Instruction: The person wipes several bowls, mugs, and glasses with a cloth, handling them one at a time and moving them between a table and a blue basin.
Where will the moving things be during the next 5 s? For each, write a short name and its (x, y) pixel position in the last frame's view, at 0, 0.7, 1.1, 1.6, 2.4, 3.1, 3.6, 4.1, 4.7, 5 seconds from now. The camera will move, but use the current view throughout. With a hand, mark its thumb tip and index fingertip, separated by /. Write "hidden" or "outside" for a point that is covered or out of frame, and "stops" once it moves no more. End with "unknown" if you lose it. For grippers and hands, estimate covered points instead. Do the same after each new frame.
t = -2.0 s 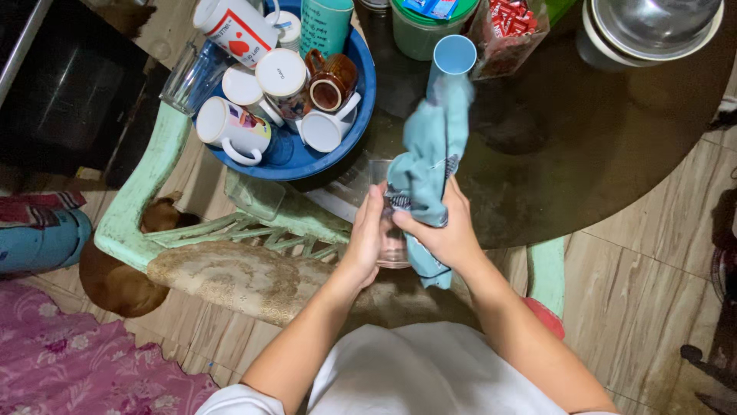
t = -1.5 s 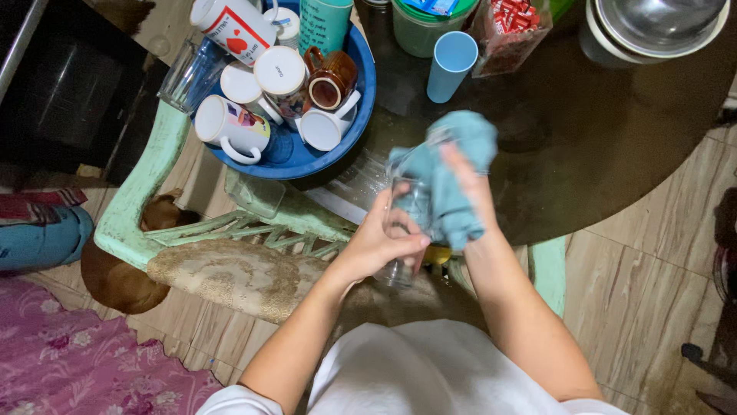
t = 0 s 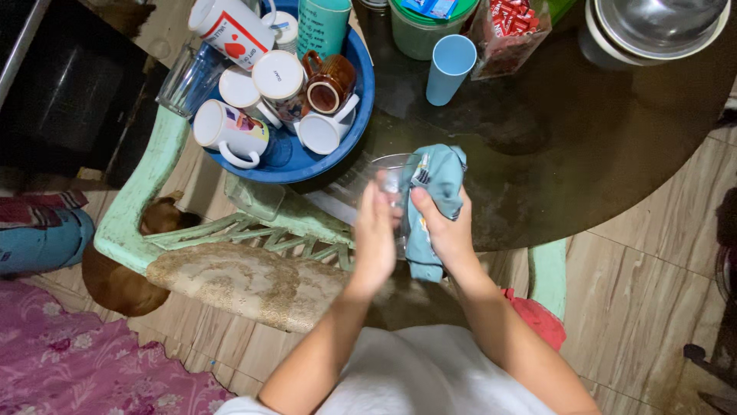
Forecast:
clear drinking glass: (394, 202) (405, 215) (389, 208) (396, 200) (387, 211) (396, 212) (397, 204) (387, 217) (398, 215) (394, 224)
teal patterned cloth: (432, 198) (452, 189) (442, 194) (446, 195) (447, 209) (448, 219) (444, 219) (445, 226) (447, 235) (449, 241)
left hand: (382, 190)/(389, 177) (425, 241)/(406, 160) (383, 231)/(402, 158) (388, 229)/(395, 145) (375, 244)/(385, 158) (377, 239)/(395, 166) (374, 215)/(401, 168) (384, 243)/(383, 194) (375, 230)/(401, 191) (378, 248)/(398, 198)
right hand: (416, 193)/(416, 178) (455, 179)/(443, 169) (427, 202)/(417, 179) (428, 204)/(424, 165) (442, 246)/(422, 203) (428, 236)/(425, 185) (424, 210)/(423, 190) (426, 241)/(424, 196) (433, 244)/(422, 216) (435, 263)/(423, 219)

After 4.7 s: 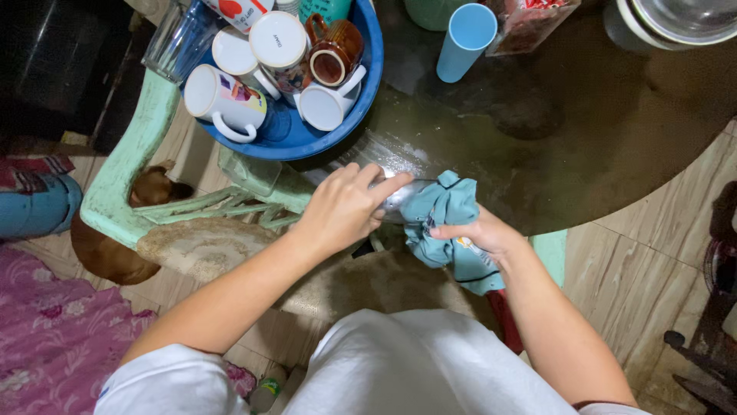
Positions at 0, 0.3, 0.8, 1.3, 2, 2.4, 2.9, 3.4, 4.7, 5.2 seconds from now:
clear drinking glass: (401, 198) (394, 209) (387, 201) (401, 202) (386, 180) (418, 174) (395, 167) (409, 168) (435, 62) (437, 54)
teal patterned cloth: (449, 221) (451, 228) (442, 223) (443, 228) (460, 191) (457, 199) (444, 177) (452, 170) (501, 209) (501, 206)
left hand: (376, 214)/(407, 174) (379, 234)/(403, 181) (393, 226)/(390, 152) (384, 231)/(411, 181) (378, 195)/(395, 185) (414, 183)/(424, 181) (389, 160)/(424, 170) (395, 156)/(430, 168) (438, 101)/(411, 75) (437, 94)/(406, 63)
right hand: (435, 231)/(424, 200) (436, 250)/(426, 203) (423, 242)/(414, 206) (436, 230)/(419, 207) (464, 191)/(448, 184) (452, 182)/(446, 177) (423, 207)/(431, 180) (439, 192)/(454, 167) (506, 195)/(516, 181) (504, 194)/(508, 184)

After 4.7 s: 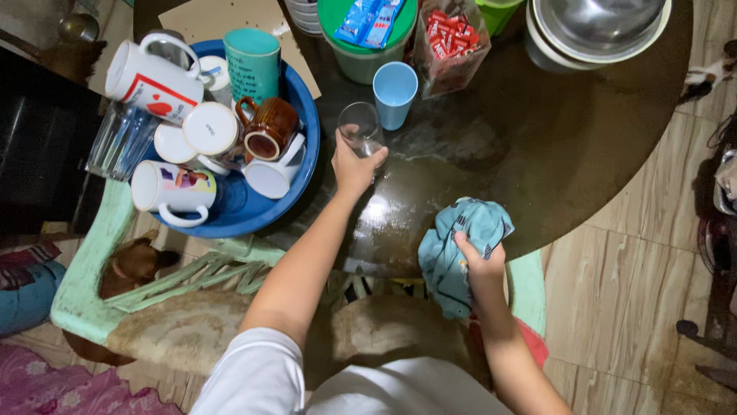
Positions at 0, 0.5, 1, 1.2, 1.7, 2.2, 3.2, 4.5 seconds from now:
teal patterned cloth: (461, 248) (460, 245) (438, 245) (421, 248) (403, 252) (405, 243) (375, 246) (467, 250)
brown ceramic mug: (268, 129) (268, 129) (268, 129) (268, 129) (268, 129) (273, 125) hidden (429, 235)
left hand: (385, 150)/(355, 131) (385, 141)/(351, 118) (392, 168)/(359, 152) (327, 175)/(327, 184) (250, 96)/(234, 93) (250, 90)/(253, 104) (347, 254)/(346, 262) (416, 240)/(414, 255)
right hand: (461, 235)/(471, 216) (459, 233)/(465, 220) (437, 232)/(444, 215) (417, 235)/(423, 221) (401, 243)/(403, 225) (417, 222)/(408, 211) (355, 320)/(351, 278) (446, 256)/(459, 226)

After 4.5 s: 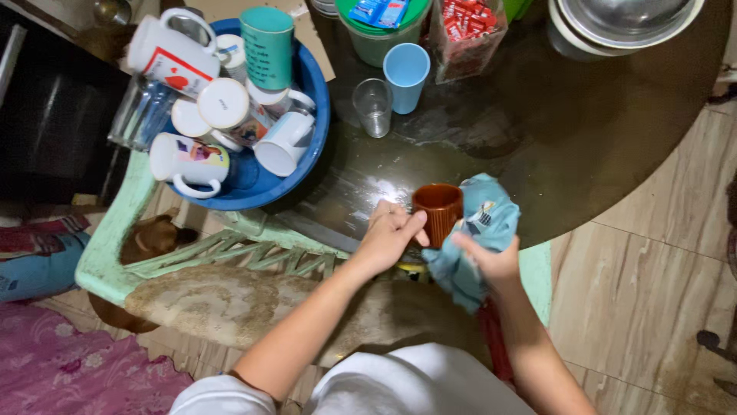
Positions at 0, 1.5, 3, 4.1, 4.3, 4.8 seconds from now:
teal patterned cloth: (477, 234) (486, 231) (382, 247) (378, 208) (412, 225) (444, 244)
brown ceramic mug: (438, 212) (443, 105) stops
white mug with red print: (174, 60) (174, 60) (193, 63) (315, 192) (344, 223) (357, 257)
left hand: (426, 219)/(423, 235) (437, 130)/(444, 139) (210, 46)/(164, 64) (374, 249)/(346, 189) (374, 243)/(330, 188) (345, 263)/(325, 205)
right hand: (455, 239)/(470, 210) (485, 224)/(485, 211) (375, 238)/(380, 222) (379, 246)/(375, 209) (419, 239)/(425, 211) (438, 236)/(410, 227)

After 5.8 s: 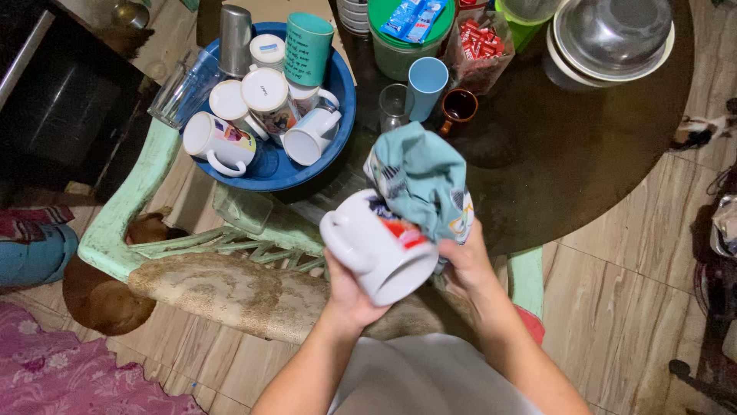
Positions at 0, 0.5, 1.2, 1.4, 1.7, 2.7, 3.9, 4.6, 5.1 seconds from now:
teal patterned cloth: (421, 182) (430, 206) (458, 209) (451, 220) (439, 201) (449, 213) (398, 238) (412, 274) (437, 269)
white mug with red print: (381, 247) (375, 273) (332, 265) (363, 268) (370, 245) (373, 205) (361, 219) (380, 211) (411, 210)
left hand: (320, 238)/(390, 212) (327, 254)/(407, 228) (287, 256)/(364, 218) (323, 249)/(375, 221) (332, 225)/(375, 207) (364, 208)/(357, 175) (345, 195)/(355, 177) (378, 209)/(380, 171) (413, 213)/(414, 160)
right hand: (441, 243)/(429, 189) (425, 216)/(424, 175) (453, 198)/(427, 199) (436, 202)/(411, 197) (453, 186)/(436, 177) (437, 196)/(412, 194) (408, 270)/(388, 238) (409, 281)/(381, 243) (434, 234)/(411, 234)

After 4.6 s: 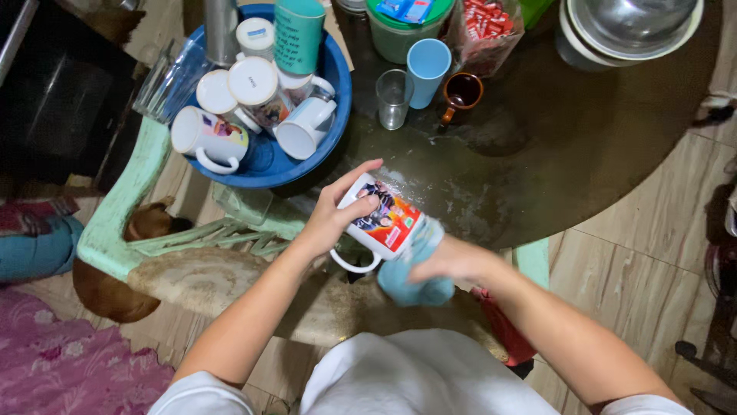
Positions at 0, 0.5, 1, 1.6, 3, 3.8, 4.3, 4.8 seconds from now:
teal patterned cloth: (415, 271) (441, 263) (466, 244) (518, 196) (445, 211) (440, 181) (393, 184) (422, 195)
white mug with red print: (379, 217) (413, 214) (447, 193) (417, 140) (420, 123) stops
white mug with red print: (259, 90) (259, 90) (259, 90) (259, 90) (257, 79) (311, 112) (365, 175) (392, 244)
left hand: (379, 205)/(382, 163) (416, 211)/(418, 153) (426, 235)/(429, 227) (386, 156)/(387, 169) (283, 84)/(215, 57) (292, 121)/(280, 98) (377, 216)/(352, 152) (386, 274)/(377, 198)
right hand: (412, 278)/(383, 238) (439, 227)/(415, 225) (476, 198)/(449, 202) (537, 179)/(518, 171) (461, 204)/(443, 199) (460, 177)/(438, 166) (402, 202)/(429, 177) (420, 213)/(413, 179)

